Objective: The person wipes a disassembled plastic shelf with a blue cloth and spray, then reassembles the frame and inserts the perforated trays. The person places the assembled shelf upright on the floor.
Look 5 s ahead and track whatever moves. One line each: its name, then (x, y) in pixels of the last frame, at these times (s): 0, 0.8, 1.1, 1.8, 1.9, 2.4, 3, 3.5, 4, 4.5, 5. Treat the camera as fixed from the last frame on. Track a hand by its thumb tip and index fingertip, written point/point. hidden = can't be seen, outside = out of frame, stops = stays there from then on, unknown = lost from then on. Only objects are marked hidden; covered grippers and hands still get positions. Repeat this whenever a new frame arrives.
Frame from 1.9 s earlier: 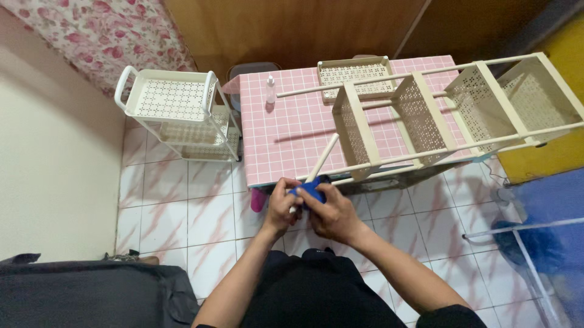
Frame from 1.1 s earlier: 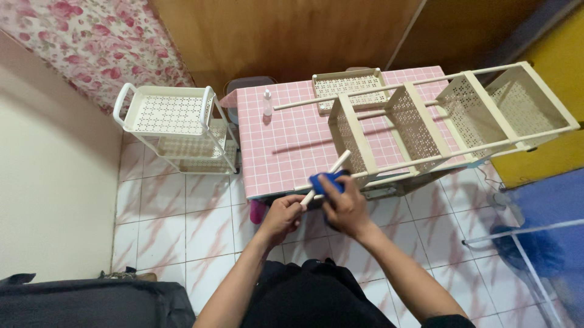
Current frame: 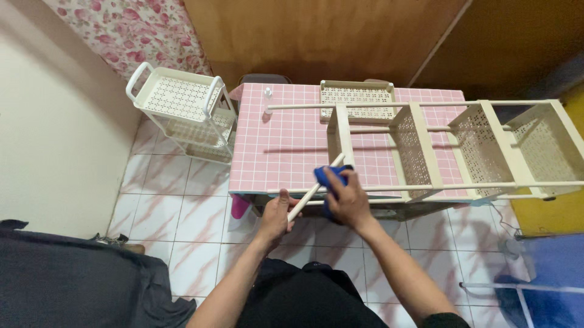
blue cloth: (330, 177) (335, 160) (362, 155) (359, 126) (360, 109) (370, 187) (360, 139) (354, 129) (356, 132) (380, 188) (461, 170)
cream plastic rod: (315, 190) (316, 175) (313, 162) (343, 163) (342, 165) (335, 164) (344, 165) (343, 165) (343, 166) (345, 167) (418, 184)
left hand: (282, 192)/(298, 206) (300, 201)/(296, 184) (308, 192)/(304, 188) (356, 190)/(347, 189) (357, 190)/(348, 188) (348, 191)/(344, 187) (357, 193)/(341, 186) (355, 193)/(339, 186) (355, 194)/(341, 189) (356, 195)/(342, 191) (398, 204)/(395, 196)
right hand: (329, 192)/(327, 168) (335, 173)/(332, 151) (367, 169)/(360, 153) (368, 132)/(355, 126) (369, 119)/(357, 110) (389, 192)/(370, 191) (368, 149)/(355, 143) (360, 140)/(349, 130) (363, 143)/(350, 133) (395, 199)/(373, 193) (471, 183)/(455, 174)

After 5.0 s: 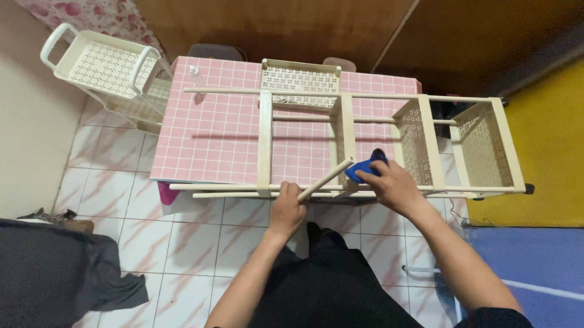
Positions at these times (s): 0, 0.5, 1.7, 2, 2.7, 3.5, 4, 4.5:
blue cloth: (364, 169) (357, 147) (356, 94) (352, 161) (419, 187) (455, 166) (445, 92) (455, 166)
cream plastic rod: (325, 180) (328, 156) (333, 158) (331, 159) (348, 163) (428, 156) (429, 151) (425, 151)
left hand: (302, 201)/(299, 192) (329, 183)/(327, 181) (333, 186)/(329, 185) (329, 185)/(325, 183) (329, 190)/(331, 177) (431, 185)/(423, 182) stops
right hand: (373, 182)/(357, 173) (370, 156)/(353, 149) (358, 109)/(352, 97) (357, 177)/(352, 161) (415, 202)/(420, 184) (468, 179)/(457, 166) (449, 104)/(441, 91) (469, 181)/(457, 166)

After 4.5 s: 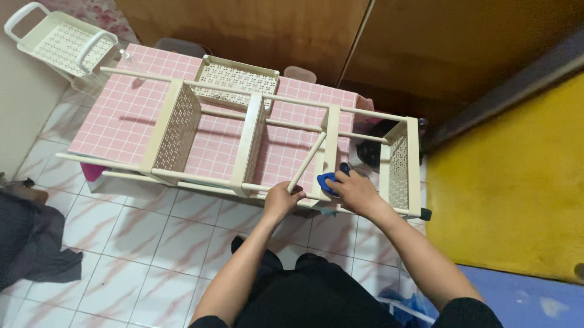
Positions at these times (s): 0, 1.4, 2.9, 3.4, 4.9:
blue cloth: (330, 181) (206, 148) (207, 158) stops
cream plastic rod: (307, 162) (64, 125) (157, 112) stops
left hand: (305, 194)/(300, 190) (22, 151)/(24, 138) (126, 105)/(130, 103) (129, 106)/(136, 105) (125, 96)/(125, 104)
right hand: (337, 198)/(327, 181) (197, 139)/(201, 129) (197, 116)/(202, 110) (206, 122)/(211, 119) (221, 116)/(224, 116)

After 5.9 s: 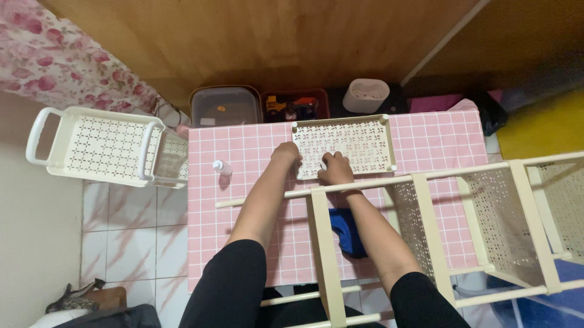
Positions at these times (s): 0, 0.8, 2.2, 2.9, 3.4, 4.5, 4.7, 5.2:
blue cloth: (348, 231) (348, 231) (311, 327) (315, 315) outside outside (328, 312) outside
cream perforated tray: (344, 147) (340, 144) outside outside outside outside outside outside
bunch of small metal screws: (325, 165) hidden hidden hidden outside stops
left hand: (297, 161)/(294, 162) (288, 155)/(281, 141) (166, 320)/(180, 299) outside outside outside outside outside
right hand: (323, 173)/(325, 161) (328, 184)/(327, 175) outside outside/(313, 324) outside outside outside/(327, 322) outside

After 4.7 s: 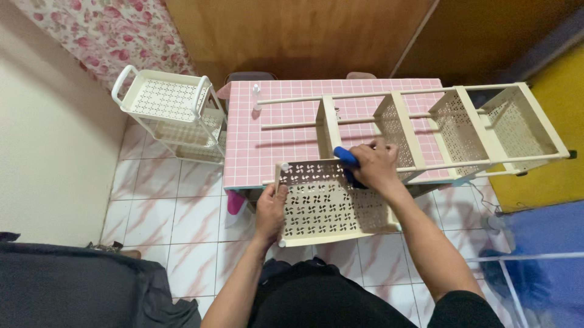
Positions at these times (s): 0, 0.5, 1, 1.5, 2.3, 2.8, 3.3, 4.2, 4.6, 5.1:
blue cloth: (348, 162) (373, 145) (377, 144) (318, 151) (352, 140) (311, 146) (370, 138) (314, 177) (291, 182) (352, 148)
cream perforated tray: (336, 201) (347, 201) (331, 192) (324, 202) (325, 181) (353, 180) (331, 178) (321, 166) (333, 175) (320, 177)
left hand: (284, 188)/(290, 189) (320, 192)/(288, 153) (314, 166)/(309, 173) (317, 158)/(307, 161) (282, 169)/(286, 167) (309, 156)/(300, 153) (275, 156)/(281, 171) (253, 155)/(274, 158) (267, 165)/(279, 174) (262, 174)/(275, 175)
right hand: (348, 163)/(348, 154) (375, 147)/(369, 141) (366, 143)/(384, 115) (323, 146)/(322, 142) (344, 136)/(365, 122) (317, 140)/(317, 132) (377, 141)/(376, 125) (329, 193)/(310, 178) (297, 193)/(283, 181) (356, 149)/(357, 132)

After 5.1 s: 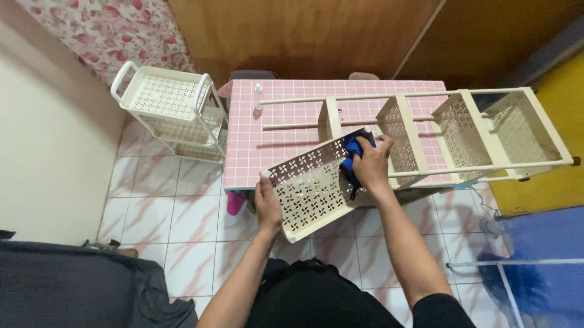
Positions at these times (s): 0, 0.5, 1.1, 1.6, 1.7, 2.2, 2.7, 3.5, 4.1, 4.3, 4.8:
blue cloth: (354, 155) (345, 152) (331, 177) (321, 169) (315, 171) (268, 208) (272, 207) (255, 177) (238, 206) (238, 172) (263, 199)
cream perforated tray: (321, 183) (335, 192) (354, 196) (350, 203) (343, 206) (275, 186) (247, 180) (257, 212) (230, 170) (239, 182) (230, 169)
left hand: (263, 178)/(276, 179) (290, 190)/(305, 192) (312, 166)/(320, 173) (308, 177)/(312, 179) (303, 178)/(307, 181) (230, 173)/(245, 173) (208, 163)/(225, 164) (224, 182)/(231, 186) (195, 163)/(206, 166) (201, 166)/(210, 167) (181, 169)/(198, 163)
right hand: (357, 157)/(359, 140) (350, 139)/(346, 128) (339, 175)/(331, 161) (326, 172)/(321, 156) (322, 172)/(317, 157) (278, 212)/(263, 198) (282, 211)/(269, 199) (264, 166)/(260, 151) (241, 211)/(239, 197) (244, 168)/(240, 155) (270, 197)/(259, 185)

